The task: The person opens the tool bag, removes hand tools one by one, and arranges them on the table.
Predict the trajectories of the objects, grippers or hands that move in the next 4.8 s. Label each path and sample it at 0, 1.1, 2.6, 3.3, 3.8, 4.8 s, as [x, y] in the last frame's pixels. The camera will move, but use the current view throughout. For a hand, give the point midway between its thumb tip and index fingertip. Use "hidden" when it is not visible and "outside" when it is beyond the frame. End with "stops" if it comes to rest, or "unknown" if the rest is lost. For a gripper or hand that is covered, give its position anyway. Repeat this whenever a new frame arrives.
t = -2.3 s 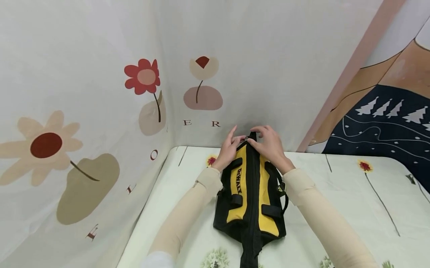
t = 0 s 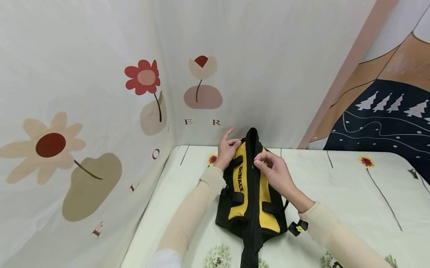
left hand: [232, 134] [231, 133] [237, 157] [217, 156] [221, 162] [222, 162]
right hand: [249, 164] [252, 240] [262, 203] [285, 208] [276, 204] [241, 145]

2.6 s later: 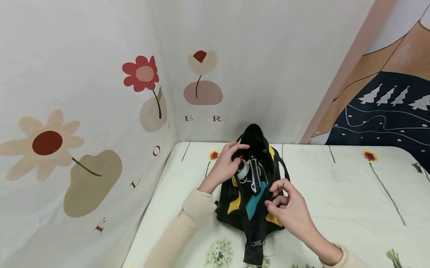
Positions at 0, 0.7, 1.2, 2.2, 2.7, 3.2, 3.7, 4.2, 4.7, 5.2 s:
left hand: [238, 153] [217, 153] [221, 159] stops
right hand: [262, 199] [286, 204] [276, 200] [241, 141] [236, 155] [232, 166] [230, 168] [231, 169] [233, 171] [237, 170]

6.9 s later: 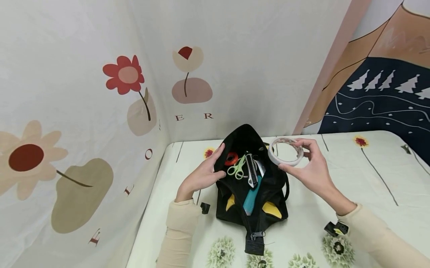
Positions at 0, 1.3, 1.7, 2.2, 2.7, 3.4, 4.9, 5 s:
white tape roll: [286, 152] [299, 168] [299, 171] stops
right hand: [284, 155] [297, 171] [296, 174] [295, 172] [295, 152] [261, 145] [235, 161] [235, 162]

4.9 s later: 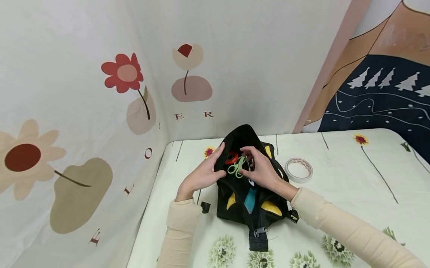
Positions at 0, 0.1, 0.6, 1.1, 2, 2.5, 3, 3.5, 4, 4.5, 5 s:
black and silver utility knife: [249, 167] [249, 167] [250, 166] [250, 165] [251, 165] [250, 165] [249, 165] [249, 164] [247, 162] [247, 160] [255, 159]
right hand: [235, 160] [235, 161] [237, 162] [240, 162] [241, 162] [242, 162] [243, 162] [242, 162] [242, 161] [244, 160] [252, 160]

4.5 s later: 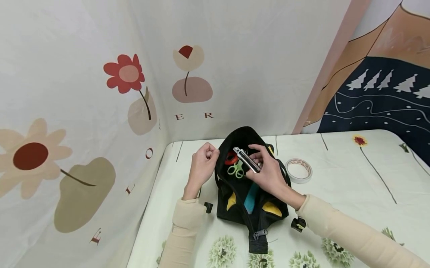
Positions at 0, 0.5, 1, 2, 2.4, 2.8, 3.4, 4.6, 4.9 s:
black and silver utility knife: [247, 160] [255, 158] [286, 153] [323, 158] [323, 160] [321, 166] [318, 172] stops
right hand: [244, 160] [252, 160] [281, 154] [319, 158] [320, 161] [317, 167] [314, 170] [314, 165] [307, 155]

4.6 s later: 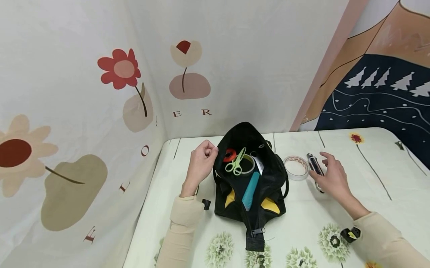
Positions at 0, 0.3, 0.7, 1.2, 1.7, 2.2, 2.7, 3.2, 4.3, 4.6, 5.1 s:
right hand: [311, 162] [304, 153] [284, 143] [257, 135] [239, 133] [230, 145] [233, 153] [234, 157] [234, 160] [237, 159] [236, 164]

